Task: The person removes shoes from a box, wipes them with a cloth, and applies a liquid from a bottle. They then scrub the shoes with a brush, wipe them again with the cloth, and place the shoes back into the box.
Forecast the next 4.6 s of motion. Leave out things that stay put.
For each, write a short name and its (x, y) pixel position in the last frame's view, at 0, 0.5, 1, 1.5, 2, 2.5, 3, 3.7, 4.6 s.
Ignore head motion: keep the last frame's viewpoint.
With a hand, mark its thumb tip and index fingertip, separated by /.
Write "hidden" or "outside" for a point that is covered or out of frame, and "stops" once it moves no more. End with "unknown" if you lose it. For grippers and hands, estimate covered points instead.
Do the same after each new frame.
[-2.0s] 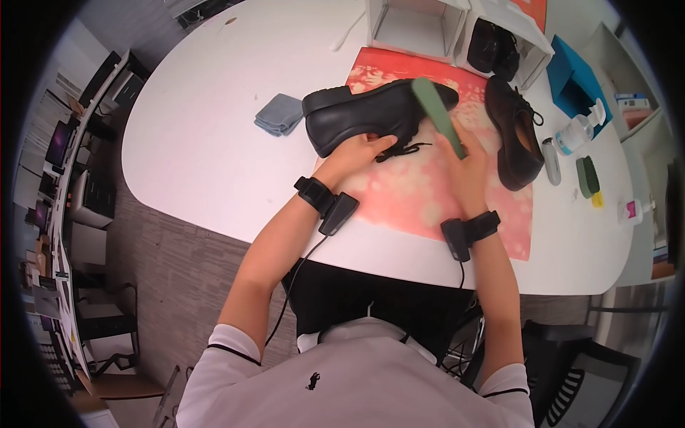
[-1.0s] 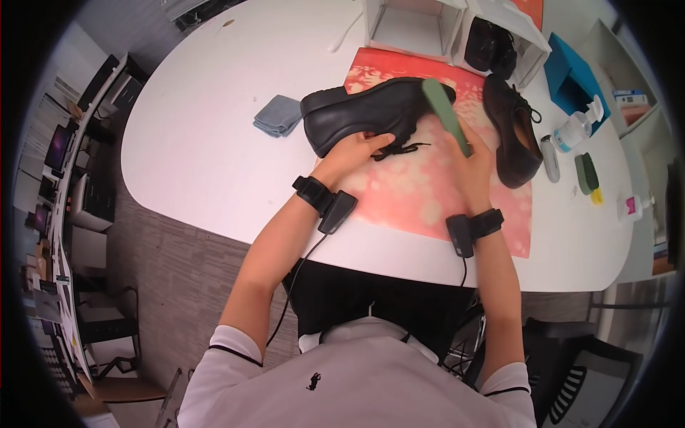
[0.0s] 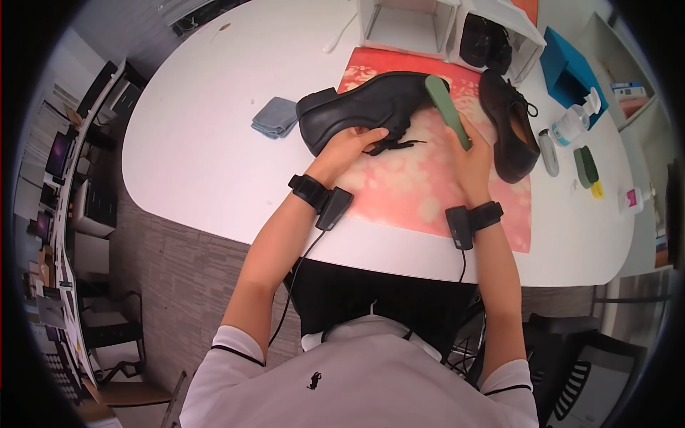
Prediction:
green shoe brush: (447, 110) (448, 110) (434, 117) (445, 114) (451, 110) (456, 109) (439, 110) (462, 110) (445, 108)
left hand: (387, 129)/(381, 139) (385, 130)/(380, 139) (384, 135)/(380, 139) (386, 132)/(380, 141) (373, 108)/(384, 113) (364, 105)/(373, 112) (384, 125)/(376, 145) (373, 118)/(368, 137) (362, 108)/(367, 114)

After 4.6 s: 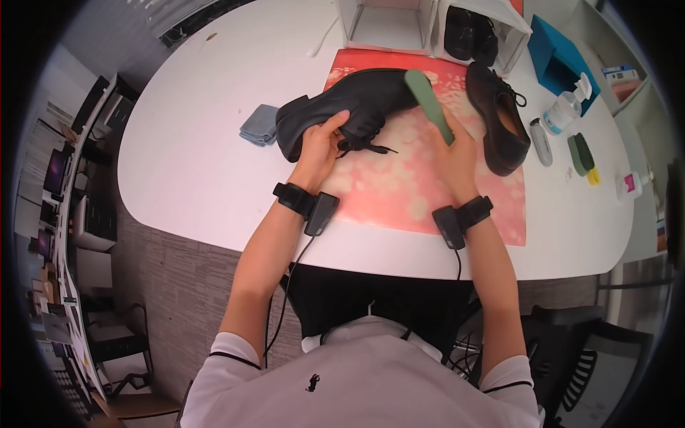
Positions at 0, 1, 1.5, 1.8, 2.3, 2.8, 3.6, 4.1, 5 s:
green shoe brush: (429, 105) (431, 105) (435, 107) (446, 107) (434, 108) (435, 107) (435, 106) (415, 111) (412, 108)
left hand: (344, 111)/(350, 116) (345, 108)/(348, 108) (343, 109)/(347, 109) (335, 105)/(340, 111) (335, 103)/(337, 102) (334, 106)/(336, 102) (337, 115)/(325, 93) (350, 121)/(342, 110) (349, 127)/(343, 119)
right hand: (432, 126)/(442, 103) (432, 125)/(443, 99) (436, 129)/(446, 104) (446, 128)/(456, 106) (438, 130)/(447, 107) (438, 129)/(448, 106) (437, 126)/(446, 105) (418, 132)/(424, 111) (422, 125)/(428, 98)

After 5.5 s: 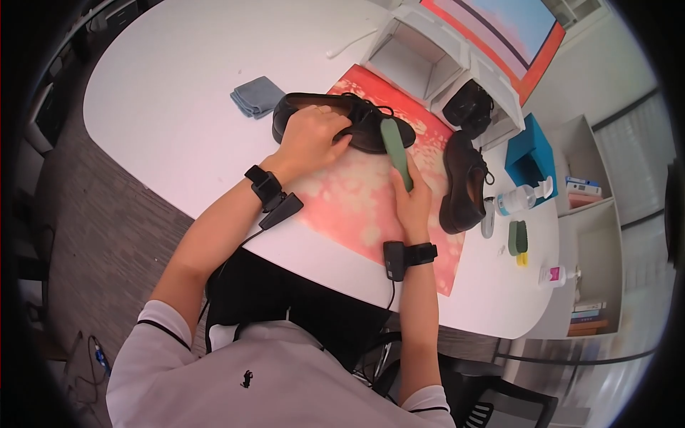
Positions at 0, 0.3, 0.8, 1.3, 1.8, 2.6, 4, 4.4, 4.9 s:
black leather lace-up shoe: (346, 120) (346, 121) (346, 115) (349, 115) (349, 116) (357, 105) (376, 120) (374, 119) (377, 127)
green shoe brush: (396, 152) (424, 156) (424, 156) (419, 155) (413, 156) (441, 158) (401, 150) (386, 148) (409, 147)
left hand: (346, 139)/(345, 126) (345, 136)/(346, 123) (347, 120)/(347, 104) (344, 122)/(346, 107) (342, 115)/(346, 95) (311, 102)/(312, 87) (338, 107)/(338, 99) (337, 105)/(338, 99) (342, 115)/(343, 98)
right hand: (395, 172)/(407, 151) (418, 172)/(435, 159) (416, 175)/(433, 161) (415, 173)/(431, 159) (409, 173)/(424, 156) (431, 172)/(442, 162) (400, 171)/(419, 152) (383, 171)/(402, 148) (398, 168)/(416, 150)

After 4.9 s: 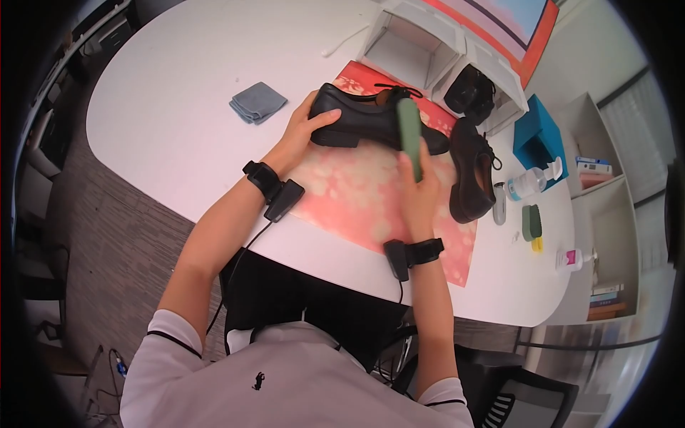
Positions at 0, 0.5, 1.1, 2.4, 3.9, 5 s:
green shoe brush: (410, 137) (410, 138) (375, 140) (426, 141) (394, 139) (411, 140)
left hand: (338, 110)/(339, 95) (336, 109)/(337, 94) (336, 107)/(338, 94) (334, 104)/(337, 95) (332, 98)/(334, 94) (317, 91)/(334, 98)
right hand: (401, 159)/(417, 140) (401, 159)/(421, 140) (375, 164)/(391, 138) (411, 160)/(431, 139) (387, 164)/(405, 139) (401, 162)/(420, 140)

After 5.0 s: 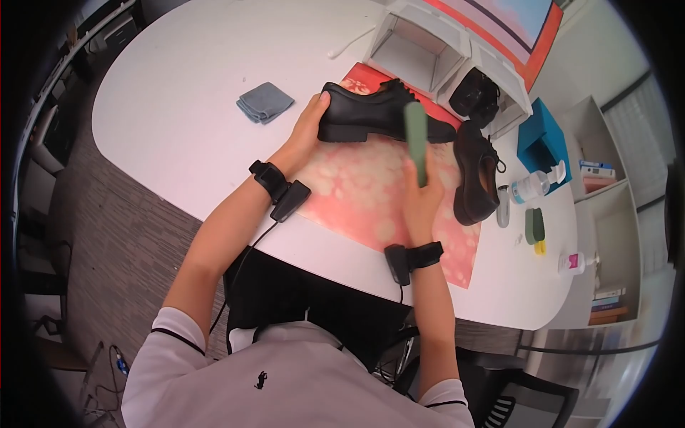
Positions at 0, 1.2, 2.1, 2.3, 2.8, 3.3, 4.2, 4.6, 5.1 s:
green shoe brush: (416, 142) (424, 140) (404, 141) (428, 144) (415, 141) (386, 147) (376, 145) (391, 144) (381, 147)
right hand: (406, 164)/(425, 142) (417, 159)/(436, 142) (404, 165)/(419, 143) (422, 163)/(440, 144) (412, 163)/(427, 143) (393, 169)/(406, 146) (384, 169)/(397, 141) (389, 167)/(404, 141) (384, 170)/(399, 142)

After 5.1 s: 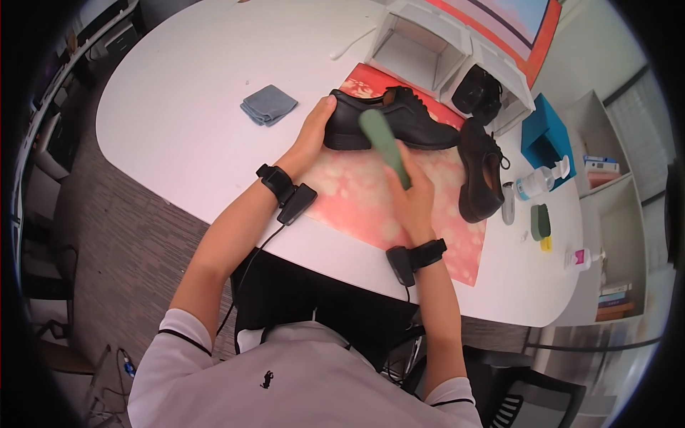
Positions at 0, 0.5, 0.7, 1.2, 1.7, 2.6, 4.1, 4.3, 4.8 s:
black leather lace-up shoe: (389, 122) (388, 119) (387, 116) (388, 121) (392, 130) (376, 120) (351, 112) (349, 109) (355, 111)
green shoe brush: (385, 147) (439, 144) (433, 141) (418, 134) (420, 141) (402, 135) (382, 146) (364, 151) (381, 145)
left hand: (331, 97)/(347, 101) (330, 95)/(346, 101) (329, 96)/(344, 100) (334, 96)/(357, 105) (359, 129)/(374, 118) (352, 120)/(366, 105) (329, 110)/(342, 91) stops
right hand: (388, 170)/(403, 141) (432, 161)/(446, 145) (428, 157)/(443, 143) (411, 156)/(423, 140) (418, 154)/(416, 137) (399, 159)/(404, 138) (380, 172)/(397, 140) (369, 179)/(382, 144) (379, 173)/(396, 140)

